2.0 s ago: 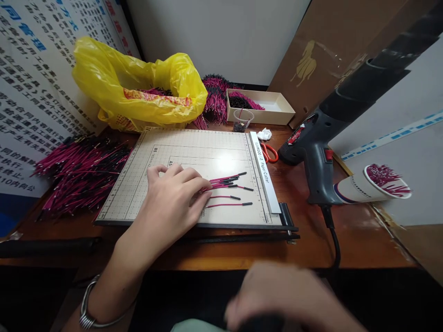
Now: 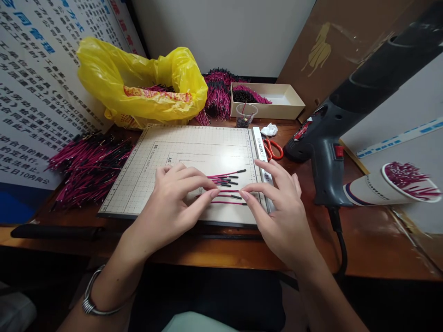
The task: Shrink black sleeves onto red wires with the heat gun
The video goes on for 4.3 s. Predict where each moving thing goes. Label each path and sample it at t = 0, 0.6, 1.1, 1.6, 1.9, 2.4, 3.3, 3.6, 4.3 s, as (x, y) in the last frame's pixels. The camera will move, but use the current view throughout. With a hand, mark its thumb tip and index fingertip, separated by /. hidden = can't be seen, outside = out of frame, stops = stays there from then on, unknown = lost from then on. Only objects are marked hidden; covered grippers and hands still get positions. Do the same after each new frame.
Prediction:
red wire with black sleeve: (228, 203) (223, 207) (222, 211) (225, 203) (225, 203) (227, 206) stops
red wire with black sleeve: (229, 191) (229, 191) (229, 191) (223, 196) (231, 197) (226, 200) stops
left hand: (215, 188)/(215, 195) (209, 205)/(211, 215) (209, 196)/(210, 200) (213, 178)/(210, 183) (223, 189)/(221, 194) (218, 203)/(218, 210) (211, 181)/(208, 188) (215, 178)/(212, 185) (208, 180)/(211, 190)
right hand: (244, 191)/(240, 195) (238, 204)/(235, 210) (238, 206)/(235, 213) (241, 197)/(240, 197) (241, 197)/(238, 191) (240, 202)/(232, 205) (237, 204)/(236, 203) (237, 203)/(238, 200) (229, 203)/(229, 187)

